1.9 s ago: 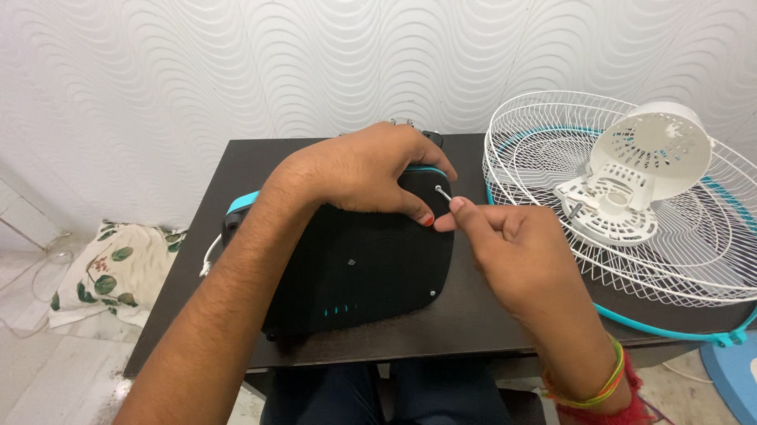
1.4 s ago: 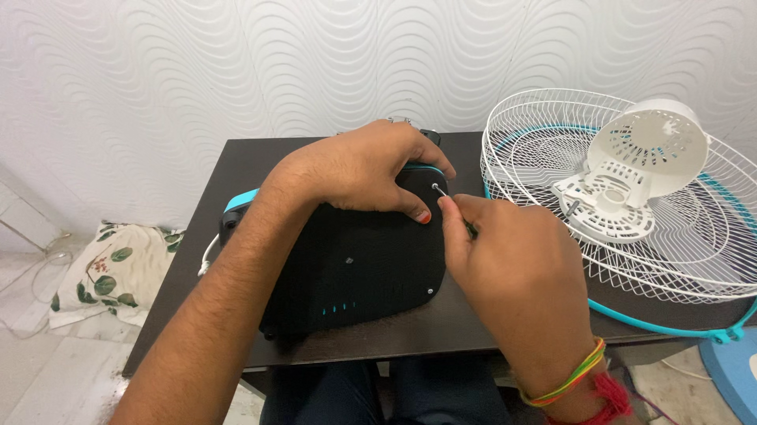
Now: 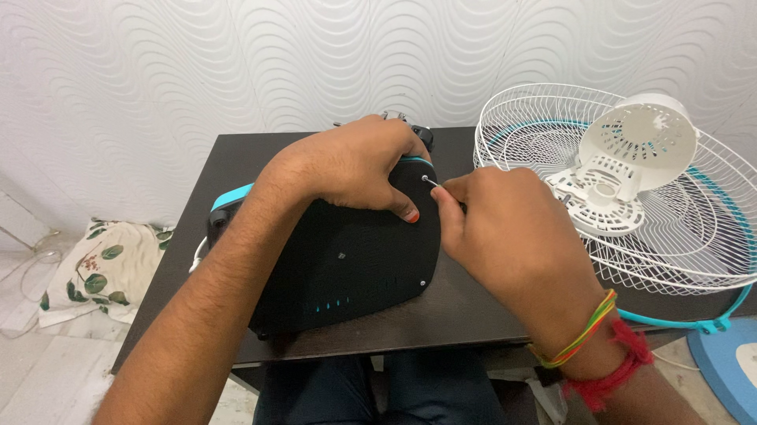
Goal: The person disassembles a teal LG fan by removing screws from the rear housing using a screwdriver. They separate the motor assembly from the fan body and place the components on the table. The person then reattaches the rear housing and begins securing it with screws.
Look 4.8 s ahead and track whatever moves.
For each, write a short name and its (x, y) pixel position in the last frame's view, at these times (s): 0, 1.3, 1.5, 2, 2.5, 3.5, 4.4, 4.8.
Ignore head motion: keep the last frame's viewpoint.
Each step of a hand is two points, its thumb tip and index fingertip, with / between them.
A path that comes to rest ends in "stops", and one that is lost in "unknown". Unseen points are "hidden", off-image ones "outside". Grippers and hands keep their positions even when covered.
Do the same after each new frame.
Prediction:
green-handled screwdriver: (454, 199) (461, 203) (432, 184) (432, 185) (443, 189) (443, 191) (453, 203) (439, 192)
right hand: (439, 197)/(447, 204) (440, 180)/(447, 204) (430, 191)/(447, 227) (425, 194)/(458, 207) (449, 195)/(439, 216) (448, 191)/(437, 222) (434, 204)/(451, 212) (441, 190)/(434, 225)

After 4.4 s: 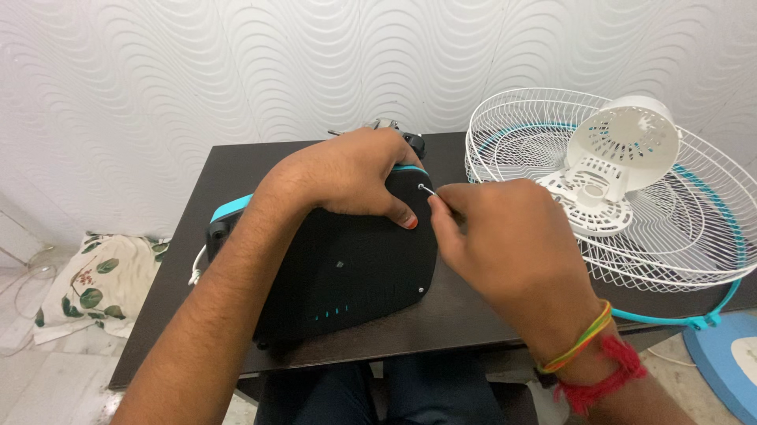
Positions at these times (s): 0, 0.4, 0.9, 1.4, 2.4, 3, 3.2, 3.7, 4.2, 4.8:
green-handled screwdriver: (447, 207) (434, 196) (430, 197) (433, 200) (433, 198) (433, 198) (434, 198) (433, 197) (433, 196) (453, 214)
right hand: (429, 208)/(446, 216) (435, 195)/(429, 228) (418, 194)/(433, 195) (429, 204)/(436, 239) (432, 198)/(426, 232) (439, 201)/(433, 238) (438, 203)/(441, 248) (435, 198)/(428, 233) (436, 206)/(445, 220) (432, 206)/(448, 222)

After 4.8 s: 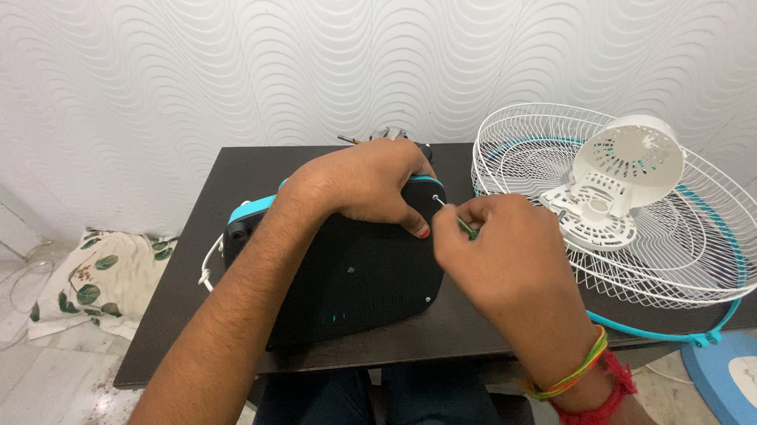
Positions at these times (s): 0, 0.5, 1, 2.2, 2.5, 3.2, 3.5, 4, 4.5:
green-handled screwdriver: (462, 223) (458, 219) (467, 229) (474, 234) (472, 232) (465, 230) (465, 226) (448, 215) (462, 223)
right hand: (443, 215)/(456, 231) (446, 215)/(447, 217) (440, 212)/(445, 209) (451, 225)/(456, 212) (449, 222)/(452, 210) (441, 216)/(454, 227) (452, 223)/(455, 229) (442, 228)/(457, 233) (451, 218)/(445, 242)

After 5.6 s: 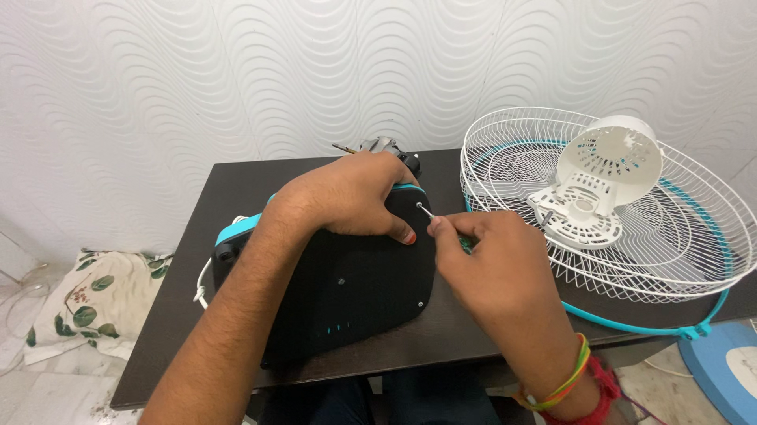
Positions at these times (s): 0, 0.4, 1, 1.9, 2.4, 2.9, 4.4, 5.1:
green-handled screwdriver: (452, 234) (443, 233) (452, 235) (451, 213) (451, 206) (443, 217) (432, 222) (437, 221)
right hand: (430, 222)/(438, 229) (427, 229)/(434, 221) (430, 225)/(435, 234) (418, 210)/(430, 215) (418, 212)/(424, 206) (417, 218)/(423, 198) (414, 213)/(420, 204) (416, 214)/(421, 210)

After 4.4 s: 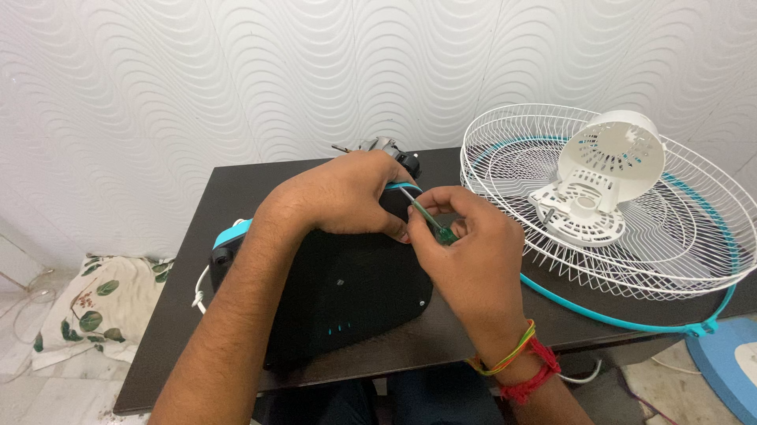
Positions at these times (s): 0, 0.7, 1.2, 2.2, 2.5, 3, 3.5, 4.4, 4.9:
green-handled screwdriver: (429, 220) (434, 218) (429, 221) (430, 222) (434, 216) (423, 221) (493, 262) (476, 283) (459, 313)
black and teal fan body: (338, 274) (337, 274) (338, 273) (337, 274) (339, 274) (338, 273) (339, 273) (335, 263) (332, 259)
small silver screw: hidden hidden hidden hidden hidden hidden (472, 271) (452, 280) (452, 279)
left hand: (407, 243)/(405, 218) (410, 246)/(407, 203) (406, 243)/(406, 215) (405, 242)/(403, 221) (410, 244)/(408, 210) (400, 236)/(397, 222) (414, 243)/(410, 203) unknown
right hand: (411, 211)/(417, 201) (413, 212)/(418, 208) (410, 212)/(417, 204) (412, 212)/(418, 198) (414, 212)/(420, 212) (411, 218)/(419, 199) (471, 254)/(476, 244) (458, 285)/(463, 279) (444, 308)/(448, 303)

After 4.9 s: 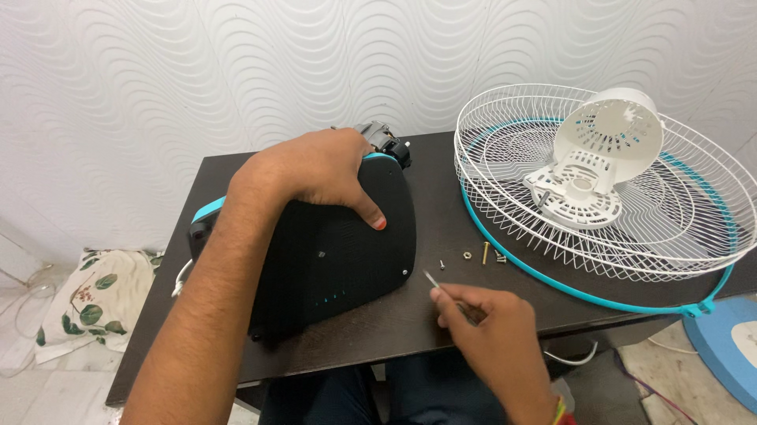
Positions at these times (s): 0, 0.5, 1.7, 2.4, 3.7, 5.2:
green-handled screwdriver: (450, 297) (434, 302) (434, 303) (430, 303) (428, 292) (417, 284)
left hand: (374, 235)/(351, 194) (376, 229)/(345, 194) (377, 229)/(350, 191) (378, 231)/(361, 192) (378, 230)/(360, 192) (382, 234)/(366, 196)
right hand: (435, 294)/(440, 288) (416, 291)/(417, 298) (413, 291)/(418, 293) (413, 293)/(418, 291) (413, 287)/(410, 289) (421, 287)/(405, 304)

